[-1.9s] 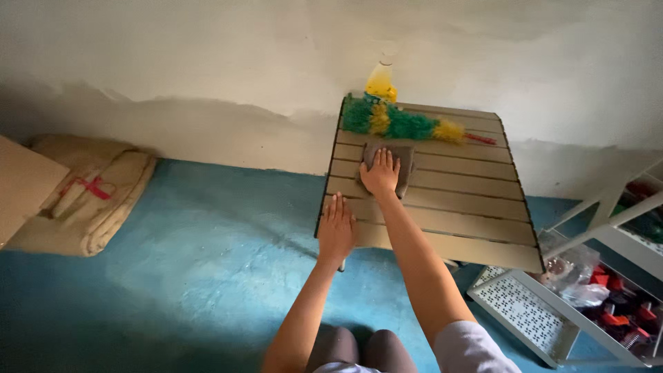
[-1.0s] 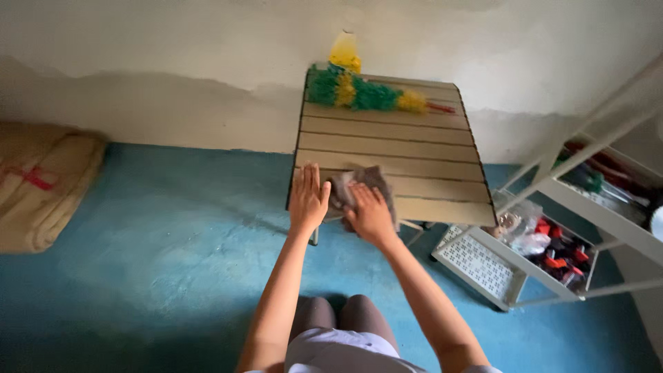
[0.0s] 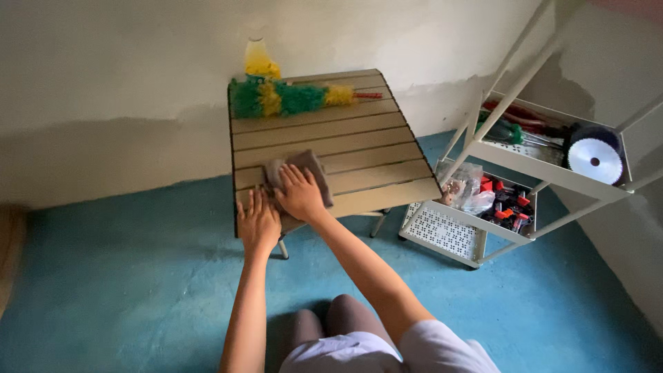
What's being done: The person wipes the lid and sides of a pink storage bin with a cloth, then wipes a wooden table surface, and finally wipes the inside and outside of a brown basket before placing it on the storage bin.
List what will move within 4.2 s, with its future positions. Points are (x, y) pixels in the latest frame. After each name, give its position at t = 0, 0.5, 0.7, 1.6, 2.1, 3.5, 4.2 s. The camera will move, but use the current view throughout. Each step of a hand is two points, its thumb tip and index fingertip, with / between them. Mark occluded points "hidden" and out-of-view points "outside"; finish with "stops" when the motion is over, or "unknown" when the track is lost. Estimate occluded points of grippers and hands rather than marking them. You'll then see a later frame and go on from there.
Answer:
gray-brown cloth: (300, 177) (321, 144) (371, 132) (385, 180) (297, 205) (303, 209) (317, 199)
left hand: (272, 206)/(262, 190) (268, 207)/(258, 190) (267, 205)/(257, 189) (268, 204)/(257, 187) (266, 204)/(256, 189) (281, 204)/(259, 195) (207, 266)/(186, 260)
right hand: (277, 191)/(282, 168) (304, 150)/(310, 132) (351, 134)/(359, 118) (363, 181)/(378, 163) (305, 197)/(313, 176) (308, 201)/(320, 179) (224, 253)/(217, 233)

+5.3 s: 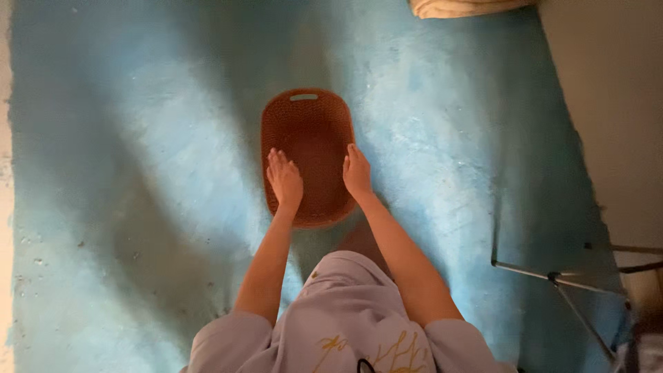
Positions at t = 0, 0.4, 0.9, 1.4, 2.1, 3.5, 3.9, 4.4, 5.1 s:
brown perforated plastic basket: (309, 157) (315, 157) (350, 123) (480, 111) outside outside outside outside outside
left hand: (291, 162)/(278, 149) (280, 185)/(265, 177) (302, 155)/(300, 147) (402, 123)/(401, 109) (583, 125)/(586, 99) outside outside outside outside
right hand: (347, 155)/(350, 144) (357, 191)/(355, 165) (397, 169)/(399, 152) (520, 189)/(529, 169) outside outside outside outside outside

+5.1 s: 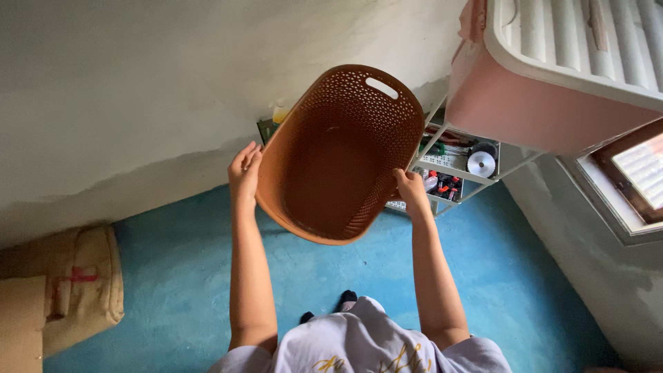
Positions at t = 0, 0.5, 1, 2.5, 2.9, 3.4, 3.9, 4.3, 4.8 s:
gray-brown cloth: (326, 212) (326, 212) (326, 212) (326, 212) (301, 208) (309, 213) (305, 218) (308, 224) (337, 202)
brown perforated plastic basket: (341, 155) (344, 143) (330, 139) (307, 162) (316, 173) stops
left hand: (259, 153)/(255, 143) (288, 184)/(267, 178) (275, 186)/(270, 179) (262, 201)/(268, 202) (305, 216)/(300, 218) (314, 221)/(310, 223) (308, 227)/(310, 230) (316, 240)/(321, 243) (298, 221)/(290, 215)
right hand: (396, 170)/(391, 175) (384, 173)/(378, 173) (361, 175)/(358, 174) (321, 229)/(327, 214) (324, 222)/(330, 211) (320, 220)/(320, 225) (321, 224)/(319, 227) (321, 236)/(319, 235) (351, 216)/(365, 210)

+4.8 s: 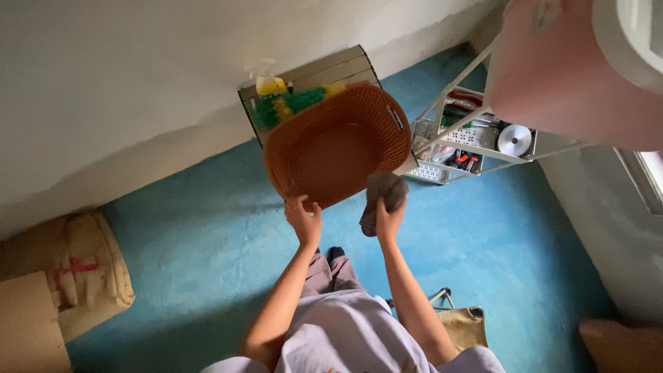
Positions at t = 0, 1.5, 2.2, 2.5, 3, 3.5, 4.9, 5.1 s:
gray-brown cloth: (382, 199) (367, 191) (407, 106) (535, 33) outside hidden outside outside
brown perforated plastic basket: (337, 146) (333, 159) (335, 50) outside outside outside outside outside
left hand: (316, 204)/(307, 198) (310, 214)/(313, 209) (293, 130)/(298, 127) (324, 76)/(339, 70) outside outside outside outside
right hand: (381, 198)/(397, 190) (366, 199)/(358, 189) (396, 125)/(389, 99) (497, 67)/(503, 23) outside unknown

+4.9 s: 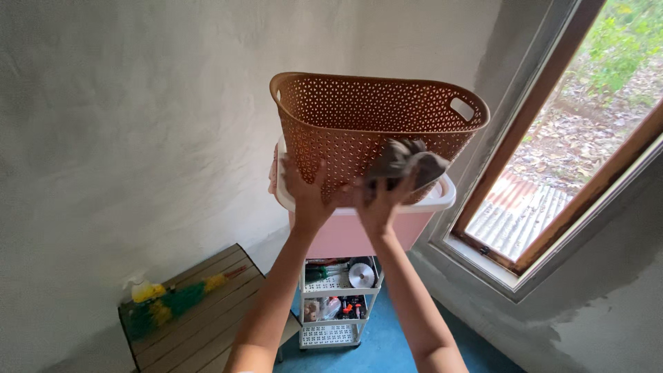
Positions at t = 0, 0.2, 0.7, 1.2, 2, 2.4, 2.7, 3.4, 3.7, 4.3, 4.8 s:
gray-brown cloth: (405, 169) (363, 168) (419, 163) (345, 175) (422, 158) (342, 174) (369, 180) (428, 176) (378, 170) (352, 188) (432, 180)
left hand: (345, 191)/(326, 162) (338, 188)/(322, 159) (352, 188)/(298, 147) (339, 181)/(300, 148) (348, 190)/(298, 154) (334, 185)/(292, 153) (339, 187)/(294, 154) (347, 188)/(301, 154) (342, 190)/(303, 156) (331, 188)/(304, 159) (339, 189)/(300, 161)
right hand: (360, 184)/(381, 165) (327, 193)/(339, 177) (380, 174)/(402, 159) (334, 197)/(340, 183) (390, 170)/(408, 154) (335, 193)/(335, 190) (354, 199)/(359, 189) (402, 185)/(418, 175) (351, 186)/(360, 174) (350, 209)/(349, 207) (419, 204)/(414, 188)

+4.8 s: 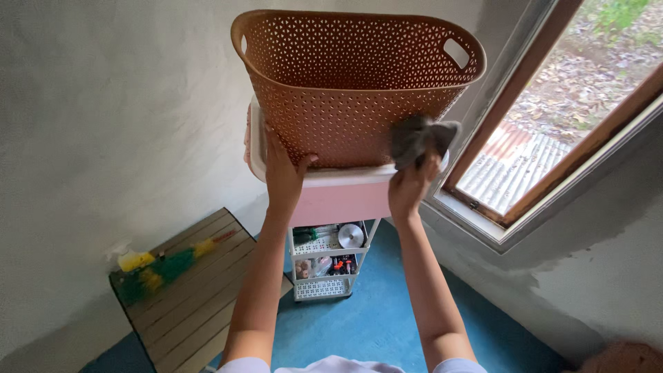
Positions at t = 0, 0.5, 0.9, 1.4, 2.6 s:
gray-brown cloth: (423, 141) (409, 176) (366, 179) (345, 193) (335, 215)
brown perforated plastic basket: (355, 88) (368, 94) stops
left hand: (317, 156)/(269, 125) (310, 177)/(289, 160) (338, 195)/(322, 175) (351, 217)/(329, 183) (314, 200)/(316, 185)
right hand: (407, 168)/(402, 151) (394, 198)/(393, 185) (359, 205)/(355, 188) (338, 235)/(333, 205) (346, 249)/(348, 238)

